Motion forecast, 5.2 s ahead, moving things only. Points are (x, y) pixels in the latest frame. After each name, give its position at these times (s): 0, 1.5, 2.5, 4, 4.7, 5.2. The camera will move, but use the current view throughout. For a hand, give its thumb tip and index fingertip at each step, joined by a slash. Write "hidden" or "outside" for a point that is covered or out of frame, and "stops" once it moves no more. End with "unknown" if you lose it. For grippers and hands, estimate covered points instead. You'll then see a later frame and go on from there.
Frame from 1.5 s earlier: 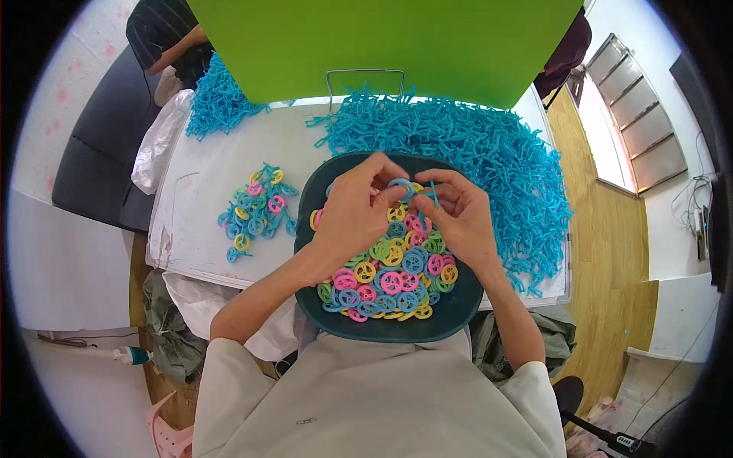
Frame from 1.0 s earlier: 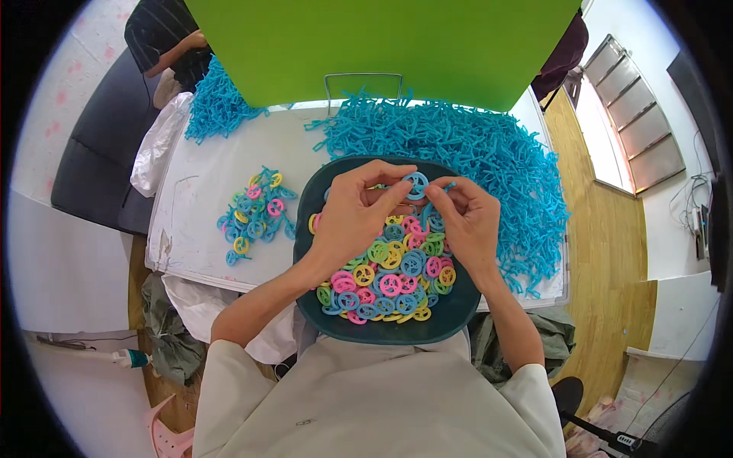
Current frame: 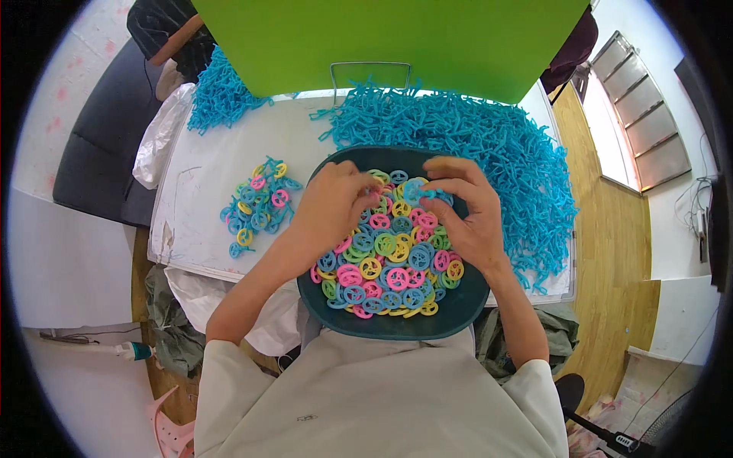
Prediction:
blue toy bicycle frame: (433, 195) (415, 201) (443, 186) (288, 171) hidden hidden
blue plastic wheel: (416, 191) (446, 213) (441, 213) (303, 194) (284, 238) (284, 238)
blue plastic wheel: hidden (389, 186) (425, 180) (267, 167) hidden hidden
blue toy bicycle frame: hidden hidden hidden hidden (323, 134) (398, 181)
left hand: (369, 202)/(374, 180) (391, 184)/(387, 182) (416, 181)/(426, 164) (274, 165)/(277, 151) (320, 137)/(313, 129) (376, 176)/(374, 166)
right hand: (429, 199)/(427, 184) (426, 208)/(424, 196) (435, 189)/(430, 175) (430, 203)/(425, 183) (425, 198)/(420, 190) (417, 202)/(428, 155)

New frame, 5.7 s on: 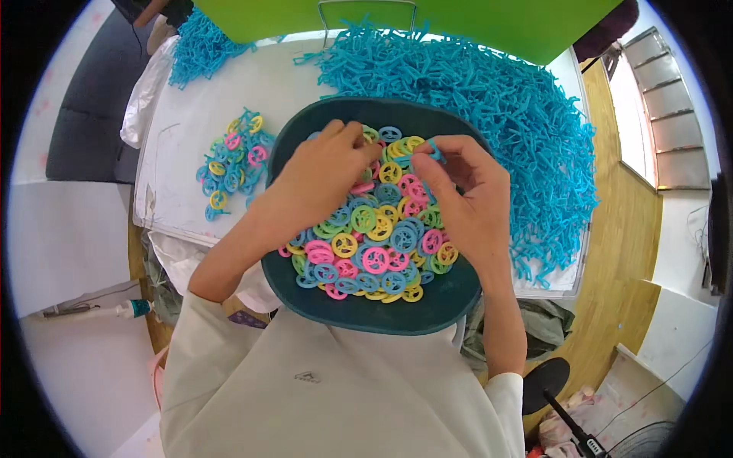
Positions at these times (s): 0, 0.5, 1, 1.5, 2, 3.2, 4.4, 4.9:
blue toy bicycle frame: (426, 152) (423, 145) (418, 148) (413, 163) (421, 155) (391, 146) (418, 166) (431, 148)
green plastic wheel: (368, 136) (383, 131) (377, 141) (381, 156) (385, 145) hidden hidden (426, 182)
green plastic wheel: hidden hidden hidden hidden hidden (390, 127) (383, 144) (399, 144)
left hand: (357, 175)/(370, 157) (389, 139)/(387, 132) (385, 145)/(389, 139) (378, 160)/(380, 156) (386, 149)/(387, 133) (377, 122)/(394, 114) (381, 136)/(378, 136) (384, 136)/(401, 128)
right hand: (418, 163)/(423, 149) (411, 151)/(410, 137) (410, 161)/(414, 127) (399, 177)/(402, 146) (408, 166)/(410, 139) (407, 167)/(407, 138) (416, 175)/(413, 154) (427, 152)/(415, 148)

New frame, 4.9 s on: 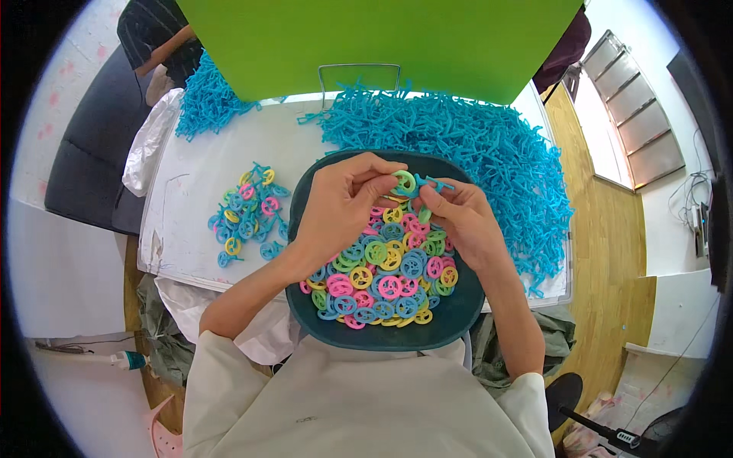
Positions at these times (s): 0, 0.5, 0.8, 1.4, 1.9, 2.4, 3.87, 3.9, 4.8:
blue toy bicycle frame: (426, 185) (432, 176) (402, 180) hidden hidden hidden hidden hidden hidden
green plastic wheel: (425, 214) (415, 205) (409, 200) hidden hidden hidden hidden hidden hidden
green plastic wheel: (402, 183) (400, 174) (368, 173) hidden hidden hidden hidden hidden hidden
blue toy bicycle frame: hidden hidden hidden hidden (320, 98) (401, 189) (418, 187) (423, 186) (415, 196)
left hand: (390, 177)/(403, 171) (393, 176)/(399, 167) (372, 178)/(382, 162) (304, 140)/(305, 130) (309, 110)/(314, 103) (380, 174)/(386, 166) (389, 182)/(387, 179) (387, 179)/(386, 176) (389, 185)/(392, 181)
right hand: (424, 189)/(413, 187) (424, 185)/(425, 176) (403, 204)/(403, 187) (405, 206)/(402, 197) (412, 201)/(408, 189) (414, 206)/(413, 178) (425, 196)/(424, 183) (426, 195)/(425, 181) (415, 203)/(415, 195)

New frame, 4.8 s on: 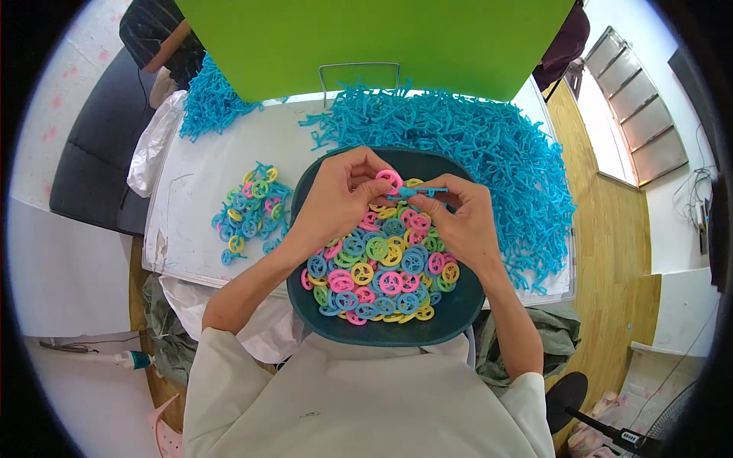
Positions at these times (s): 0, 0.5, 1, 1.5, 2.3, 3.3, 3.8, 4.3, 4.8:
blue toy bicycle frame: (415, 192) (423, 184) (433, 174) (427, 170) (433, 177) (426, 185) (423, 185) (422, 188) (374, 179)
pink plastic wheel: (388, 182) (396, 180) (406, 172) (404, 187) hidden hidden (417, 216) (413, 218) (344, 200)
pink plastic wheel: hidden hidden hidden hidden (384, 161) (392, 179) (403, 173) (408, 172) (368, 158)
left hand: (389, 182)/(391, 178) (394, 178)/(403, 175) (399, 177)/(409, 162) (402, 195)/(398, 178) (383, 165)/(386, 150) (396, 175)/(395, 176) (396, 169)/(401, 158) (402, 172)/(406, 158) (364, 147)/(378, 147)
right hand: (415, 200)/(415, 191) (418, 194)/(418, 187) (432, 173)/(420, 180) (425, 170)/(416, 164) (415, 185)/(406, 172) (406, 192)/(408, 182) (419, 186)/(421, 171) (421, 183)/(421, 173) (409, 196)/(405, 179)

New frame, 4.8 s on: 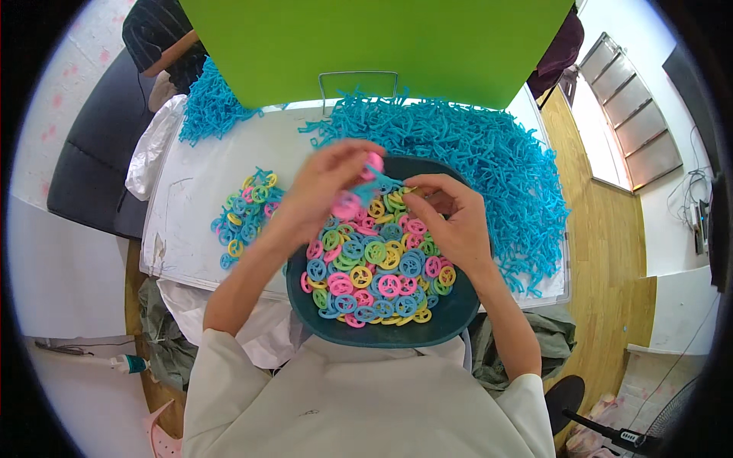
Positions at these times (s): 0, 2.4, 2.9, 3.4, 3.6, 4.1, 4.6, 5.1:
pink plastic wheel: (346, 206) (264, 221) stops
pink plastic wheel: (370, 165) (278, 194) stops

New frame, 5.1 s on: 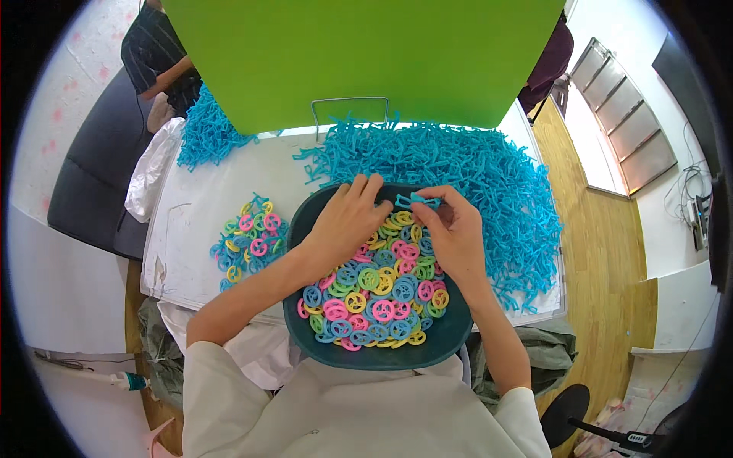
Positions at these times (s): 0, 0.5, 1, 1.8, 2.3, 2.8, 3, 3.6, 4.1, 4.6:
blue toy bicycle frame: (417, 203) (409, 214) (404, 219) (411, 206) (417, 201) (410, 202) (416, 193) (437, 191) (429, 200) (428, 204)
blue plastic wheel: hidden (382, 204) (381, 206) (386, 202) (395, 202) (382, 203) (392, 202) (417, 205) (430, 230) (428, 234)
blue plastic wheel: hidden hidden hidden hidden hidden hidden hidden hidden (383, 195) (397, 204)
left hand: (366, 218)/(383, 203) (382, 208)/(378, 203) (374, 209)/(379, 201) (377, 205)/(394, 191) (386, 204)/(401, 188) (387, 210)/(393, 200) (391, 211)/(393, 193) (380, 224)/(390, 215) (374, 200)/(379, 186) (400, 204)/(398, 204)
right hand: (417, 206)/(419, 196) (415, 218)/(414, 206) (408, 224)/(407, 213) (409, 216)/(409, 203) (414, 204)/(406, 199) (409, 208)/(409, 193) (418, 198)/(414, 177) (443, 193)/(434, 180) (422, 194)/(404, 187) (410, 214)/(411, 205)

